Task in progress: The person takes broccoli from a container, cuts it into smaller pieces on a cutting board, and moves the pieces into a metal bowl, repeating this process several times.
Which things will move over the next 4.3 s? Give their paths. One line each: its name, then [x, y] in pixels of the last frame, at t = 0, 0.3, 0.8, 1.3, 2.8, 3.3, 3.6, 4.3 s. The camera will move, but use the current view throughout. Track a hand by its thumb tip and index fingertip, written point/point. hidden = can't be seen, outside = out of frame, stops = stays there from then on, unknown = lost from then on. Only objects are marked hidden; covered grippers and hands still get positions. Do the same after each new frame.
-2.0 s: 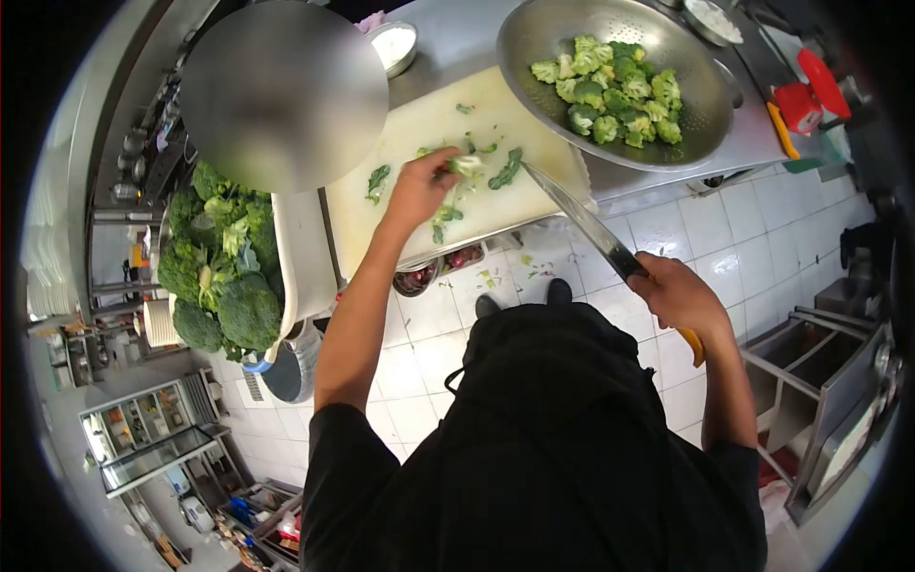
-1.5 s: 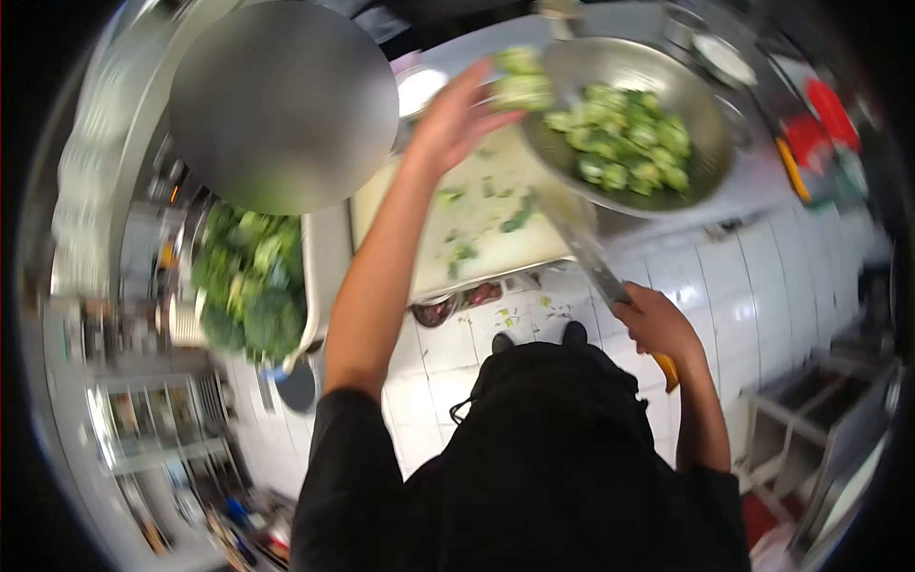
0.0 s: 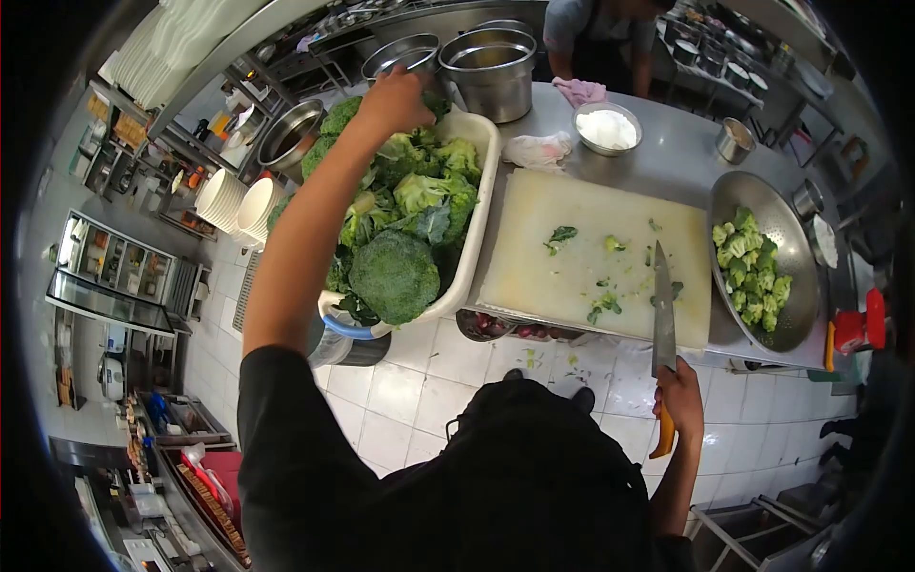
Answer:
chef's knife with orange handle: [665, 343] [669, 341] [686, 348] [697, 355] [631, 243] [632, 246] [656, 251] [633, 250]
broccoli head with stalk: [423, 109] [424, 102] [533, 119] [620, 284] [611, 252] [613, 250] [611, 246] [618, 256]
left hand: [422, 125]/[430, 73] [416, 130]/[427, 87] [520, 122]/[543, 83] [628, 275]/[639, 224] [609, 273]/[607, 239] [607, 262]/[604, 230] [596, 250]/[587, 220] [592, 273]/[617, 252]
right hand: [661, 369]/[659, 375] [664, 375]/[661, 382] [683, 374]/[680, 381] [696, 374]/[692, 379] [627, 284]/[636, 281] [629, 282]/[637, 276] [650, 279]/[659, 275] [632, 287]/[640, 280]

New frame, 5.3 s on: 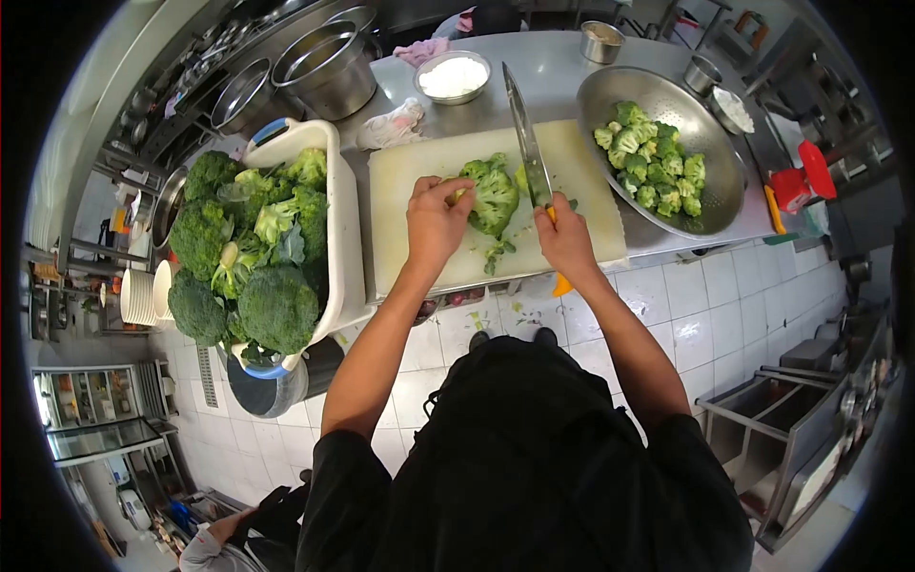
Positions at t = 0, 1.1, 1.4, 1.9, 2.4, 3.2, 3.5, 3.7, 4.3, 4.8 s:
chef's knife with orange handle: [538, 177] [520, 199] [558, 185] [513, 206] [509, 203] [518, 190] [502, 205] [509, 199] [541, 184] [516, 200]
broccoli head with stalk: [488, 194] [504, 206] [499, 195] [498, 211] [495, 205] [494, 203] [484, 208] [487, 210] [489, 203] [495, 212]
left hand: [469, 199]/[470, 181] [490, 228]/[502, 197] [479, 217]/[477, 192] [484, 226]/[487, 201] [488, 225]/[490, 196] [466, 238]/[488, 220] [466, 238]/[488, 221] [465, 240]/[487, 222] [478, 237]/[485, 211] [482, 251]/[500, 232]
right hand: [537, 211]/[546, 209] [531, 221]/[539, 214] [560, 211]/[568, 207] [519, 237]/[530, 232] [512, 234]/[521, 229] [526, 224]/[538, 221] [509, 231]/[518, 228] [519, 225]/[526, 222] [545, 215]/[553, 212] [526, 233]/[537, 228]

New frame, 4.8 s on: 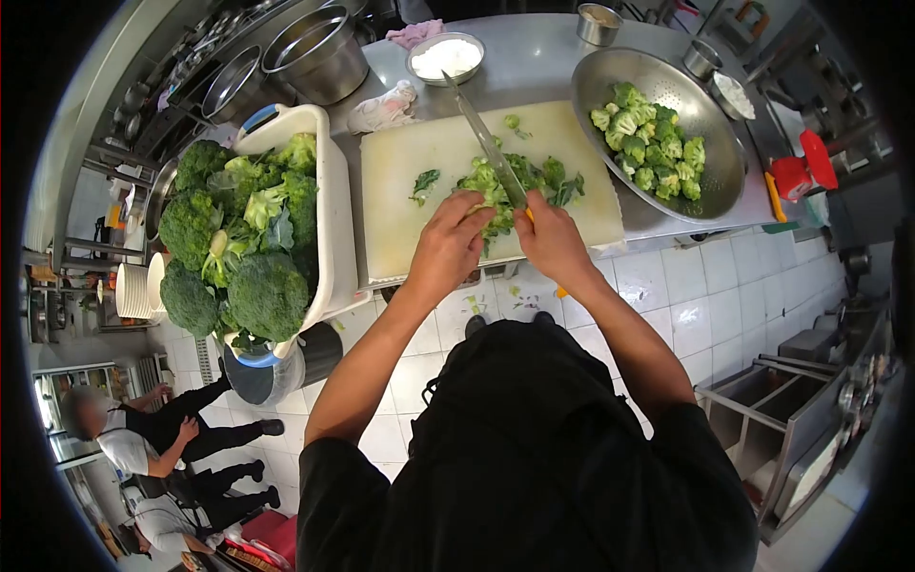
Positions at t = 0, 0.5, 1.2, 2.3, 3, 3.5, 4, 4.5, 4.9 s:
chef's knife with orange handle: [509, 180] [512, 180] [509, 185] [529, 176] [500, 189] [528, 174] [506, 203] [498, 215] [490, 197]
broccoli head with stalk: [488, 193] [488, 196] [482, 201] [474, 201] [482, 209] [480, 203] [476, 209] [465, 212] [448, 214]
left hand: [474, 233]/[493, 213] [470, 235]/[487, 212] [445, 241]/[468, 223] [447, 218]/[432, 204] [474, 227]/[475, 197] [457, 225]/[454, 201] [458, 228]/[467, 207] [446, 231]/[445, 213] [442, 235]/[424, 228]
right hand: [520, 214]/[531, 209] [522, 210]/[531, 205] [519, 214]/[528, 209] [535, 208]/[543, 204] [520, 221]/[526, 216] [539, 205]/[546, 196] [516, 228]/[527, 223] [507, 248]/[517, 244] [498, 224]/[507, 222]

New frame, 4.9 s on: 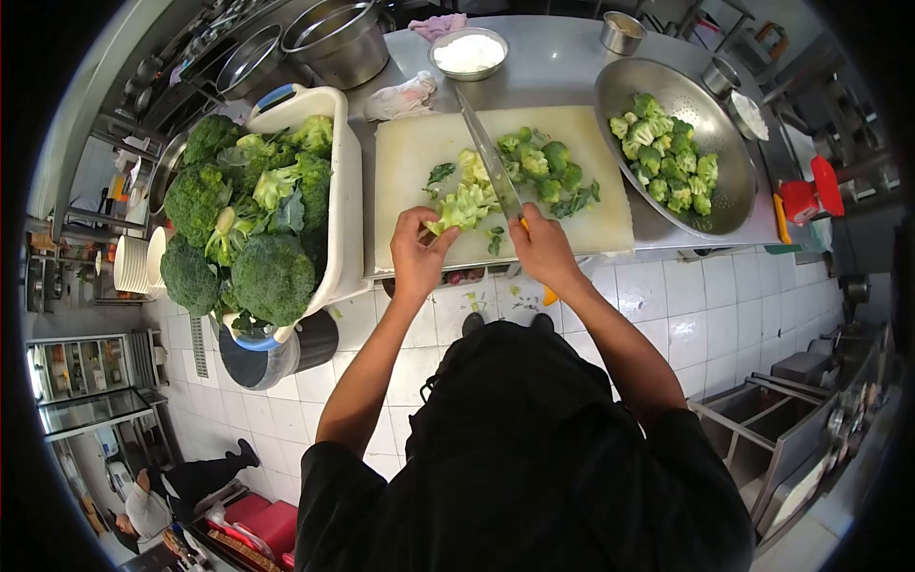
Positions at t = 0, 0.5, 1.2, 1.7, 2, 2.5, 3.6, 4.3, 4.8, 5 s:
chef's knife with orange handle: [506, 194] [506, 196] [495, 212] [492, 225] [494, 206] [536, 178] [632, 258] stops
broccoli head with stalk: [463, 209] [466, 218] [467, 225] [472, 241] [451, 250] [241, 367] hidden hidden hidden hidden
green broccoli floret: hidden hidden hidden hidden hidden hidden [538, 152] [526, 122] hidden hidden
left hand: [455, 229]/[438, 220] [453, 231]/[445, 230] [449, 238]/[450, 245] [460, 259]/[459, 265] [438, 270]/[437, 274] [243, 382]/[252, 376] [538, 177]/[538, 144] [530, 126]/[523, 111] [616, 127]/[599, 98] [564, 202]/[582, 171]
right hand: [512, 223]/[521, 221] [514, 224]/[524, 223] [506, 241]/[516, 236] [503, 250]/[512, 246] [503, 238]/[511, 236] [536, 208]/[541, 215] [635, 289]/[641, 292] [643, 287]/[645, 286] stops

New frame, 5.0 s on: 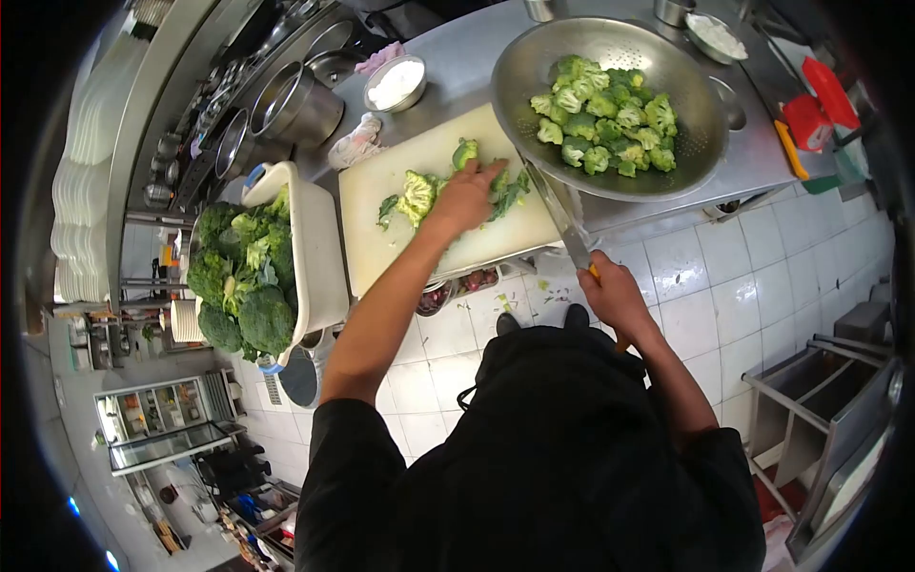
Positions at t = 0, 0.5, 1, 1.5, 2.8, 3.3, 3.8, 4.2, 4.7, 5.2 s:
chef's knife with orange handle: [573, 243] [574, 244] [573, 245] [574, 245] [546, 225] [539, 216] [565, 236] [565, 243] [562, 257] [561, 253]
handful of light green broccoli florets: [445, 203] [445, 203] [440, 200] [533, 87] hidden hidden hidden hidden hidden hidden
round broccoli floret: [465, 153] [465, 153] [465, 153] [465, 153] [463, 163] [465, 159] [524, 85] hidden hidden hidden
left hand: [488, 205]/[501, 167] [516, 121]/[493, 66] [443, 213]/[458, 183] [501, 127]/[473, 81] [452, 165]/[460, 151] [455, 164]/[459, 148] [437, 85]/[436, 63] [410, 200]/[429, 170] [420, 210]/[397, 188] [427, 207]/[409, 195]
right hand: [582, 273]/[590, 268] [581, 274]/[592, 275] [581, 275]/[592, 275] [583, 275]/[592, 273] [557, 240]/[567, 236] [567, 239]/[567, 235] [581, 257]/[588, 260] [581, 262]/[590, 259] [578, 278]/[591, 280] [580, 280]/[592, 281]

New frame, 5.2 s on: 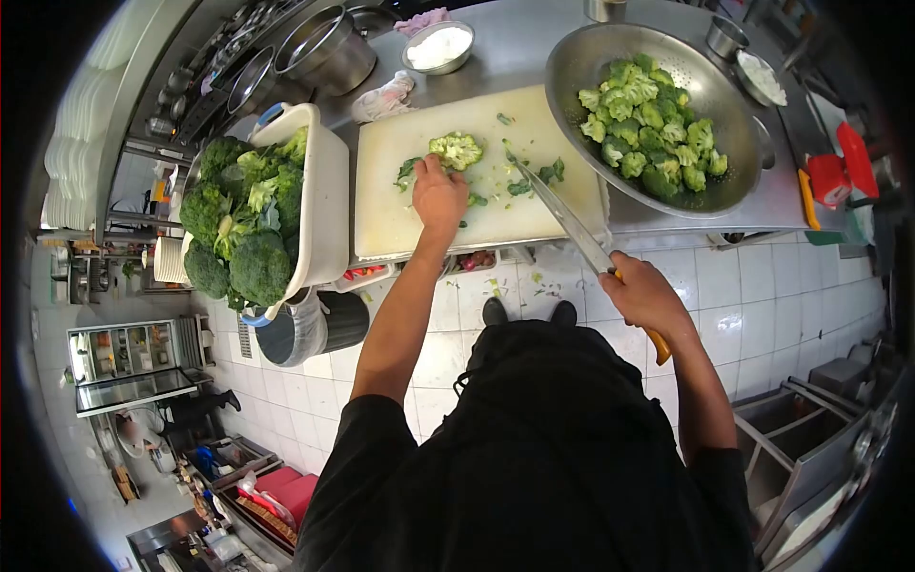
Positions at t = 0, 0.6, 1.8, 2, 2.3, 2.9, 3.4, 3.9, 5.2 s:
chef's knife with orange handle: [590, 247] [604, 253] [599, 250] [598, 253] [596, 255] [586, 254] [528, 233] [540, 242] [573, 271]
leafy broccoli piece: hidden hidden hidden hidden hidden hidden hidden [463, 156] [486, 175]
left hand: [454, 176]/[437, 160] [457, 217]/[453, 189] [449, 136]/[444, 137] [453, 131]/[450, 130] [468, 140]/[461, 133] [420, 131]/[422, 130] [443, 175]/[438, 159] [540, 67]/[526, 36] [485, 195]/[480, 176]
right hand: [606, 278]/[615, 282] [615, 278]/[624, 283] [611, 282]/[619, 287] [608, 283]/[617, 286] [605, 286]/[612, 289] [595, 282]/[605, 284] [542, 255]/[549, 259] [550, 265]/[558, 266] [586, 292]/[597, 295]

